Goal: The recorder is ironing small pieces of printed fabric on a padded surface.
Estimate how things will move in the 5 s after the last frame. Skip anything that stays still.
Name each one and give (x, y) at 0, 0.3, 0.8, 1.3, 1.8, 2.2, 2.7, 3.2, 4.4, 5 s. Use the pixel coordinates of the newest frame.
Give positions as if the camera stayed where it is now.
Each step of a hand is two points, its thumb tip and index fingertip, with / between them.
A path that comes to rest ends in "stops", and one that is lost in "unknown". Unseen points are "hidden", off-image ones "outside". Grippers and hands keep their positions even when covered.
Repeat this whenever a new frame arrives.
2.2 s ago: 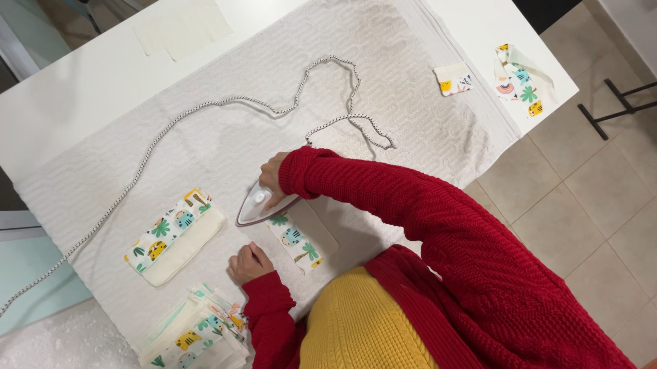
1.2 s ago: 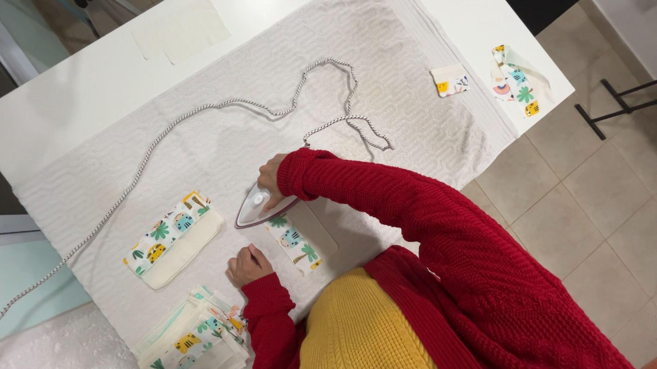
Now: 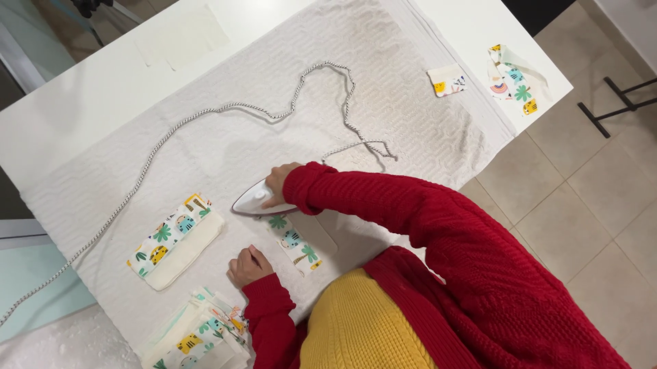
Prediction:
white and maroon corded iron: (275, 195) (310, 188) (337, 177) (348, 175) (348, 175) (348, 175) (348, 175) (348, 175) (348, 175) (342, 173)
cream fabric piece with jungle print strip: (299, 236) (299, 236) (293, 244) (301, 238) (279, 252) (293, 253) stops
left hand: (253, 246)/(256, 251) (258, 231)/(256, 232) (266, 215)/(263, 211) (284, 207)/(279, 204) (247, 283)/(231, 274) (295, 285)/(290, 275) (267, 222)/(264, 217) (262, 231)/(261, 227) (298, 236)/(281, 214) (300, 241)/(281, 217)
right hand: (265, 211)/(285, 192) (294, 196)/(316, 182) (322, 176)/(340, 155) (312, 223)/(314, 196) (294, 228)/(292, 215) (264, 237)/(261, 223) (299, 213)/(299, 208) (299, 212)/(298, 210) (298, 216)/(291, 213) (323, 170)/(343, 159)

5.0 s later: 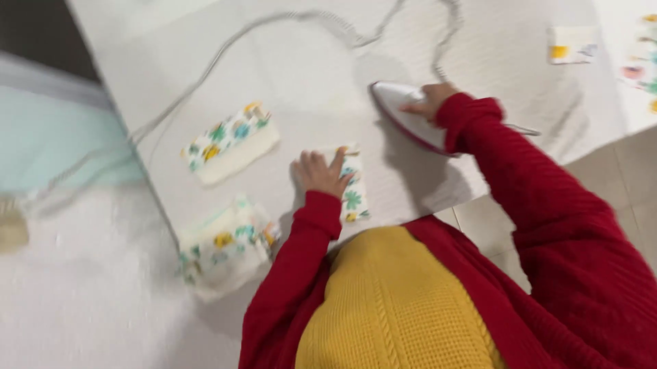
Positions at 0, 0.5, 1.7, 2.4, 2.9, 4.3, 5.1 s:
white and maroon corded iron: (421, 118) (400, 141) (398, 143) (398, 143) (398, 142) (381, 146) (346, 149)
left hand: (351, 177)/(339, 147) (353, 174)/(344, 146) (350, 177)/(341, 149) (351, 177)/(342, 149) (351, 177)/(342, 149) (332, 173)/(321, 156) (298, 180)/(291, 175)
right hand: (400, 109)/(424, 104) (388, 152)/(407, 137) (382, 157)/(401, 142) (382, 156)/(401, 142) (383, 156)/(402, 143) (366, 158)/(387, 143) (337, 165)/(350, 145)

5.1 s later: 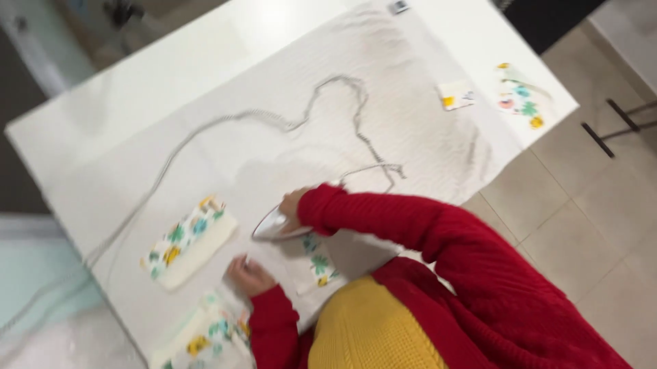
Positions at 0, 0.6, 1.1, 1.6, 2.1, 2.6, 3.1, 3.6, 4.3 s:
left hand: (251, 259)/(243, 256) (267, 253)/(269, 256) stops

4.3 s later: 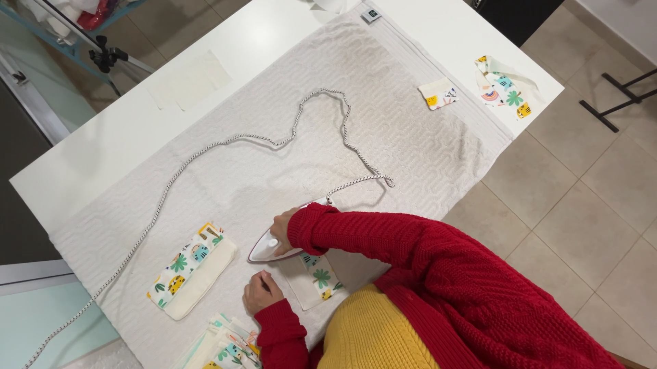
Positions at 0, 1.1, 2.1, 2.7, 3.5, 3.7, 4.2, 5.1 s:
white and maroon corded iron: (281, 236) (282, 235) (282, 234) (287, 233) (346, 212) (359, 258) (365, 273) (346, 271)
left hand: (265, 273)/(269, 277) (265, 273)/(269, 276) (266, 270)/(269, 275) (267, 271)/(267, 273) (263, 289)/(262, 287) (287, 305)/(285, 300) (305, 293)/(297, 290) (294, 299)/(288, 298)
right hand: (279, 259)/(294, 239) (278, 259)/(294, 239) (279, 257)/(294, 237) (278, 254)/(291, 234) (332, 218)/(352, 201) (348, 268)/(362, 244) (358, 290)/(370, 269) (337, 290)/(354, 267)

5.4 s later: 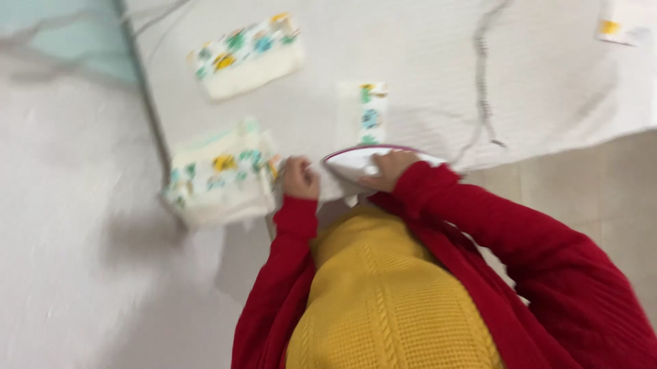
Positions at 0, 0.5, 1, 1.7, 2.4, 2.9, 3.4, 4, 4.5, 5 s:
white and maroon corded iron: (377, 168) (376, 161) (375, 163) (400, 168) (449, 152) (426, 109) (424, 86) (427, 95) (469, 85) (472, 83)
cream fabric piece with jungle print strip: (361, 121) (361, 121) (361, 121) (361, 121) (361, 121) (340, 163) (257, 186) (196, 221) stops
cream fabric piece with jungle print strip: (248, 57) (248, 57) (248, 57) (248, 57) (248, 57) (248, 57) (248, 57) (248, 57) (224, 99) (342, 124)
left hand: (309, 171)/(308, 165) (311, 170)/(307, 165) (311, 173)/(307, 169) (335, 174)/(336, 159) (325, 132)/(326, 117) (346, 123)/(340, 119) (229, 193)/(219, 189) (269, 100)/(269, 93) (267, 107)/(265, 104) (334, 113)/(332, 108)
right hand: (358, 180)/(381, 168) (355, 177)/(378, 165) (356, 180)/(377, 168) (379, 182)/(399, 172) (429, 154)/(451, 141) (410, 108)/(439, 94) (405, 79)/(438, 65) (408, 84)/(441, 72) (452, 70)/(484, 71) (355, 139)/(355, 78)

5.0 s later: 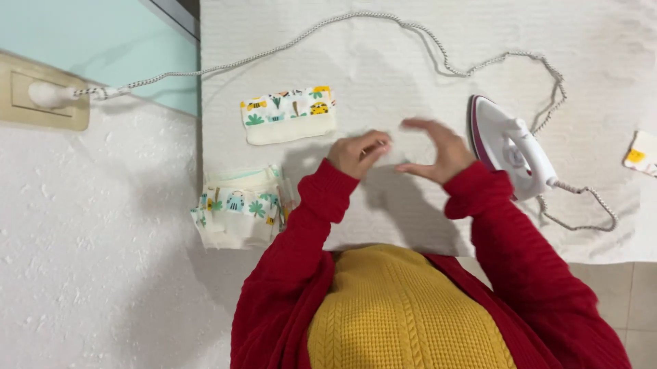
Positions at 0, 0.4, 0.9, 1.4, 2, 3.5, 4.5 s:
white and maroon corded iron: (510, 149) (510, 149) (510, 149) (510, 149) (510, 149) (510, 149) (490, 151)
cream fabric piece with jungle print strip: (388, 156) (403, 185) (384, 191) stops
left hand: (385, 144)/(383, 140) (391, 201)/(396, 184) (383, 152)/(378, 138) (373, 151)/(376, 146) (369, 158)/(377, 152) (393, 178)/(391, 151) (396, 179)/(399, 155)
right hand: (399, 169)/(411, 118) (408, 159)/(406, 153) (392, 148)/(391, 133) (408, 154)/(408, 147) (412, 157)/(408, 153) (413, 159)/(411, 155) (485, 143)/(507, 149)

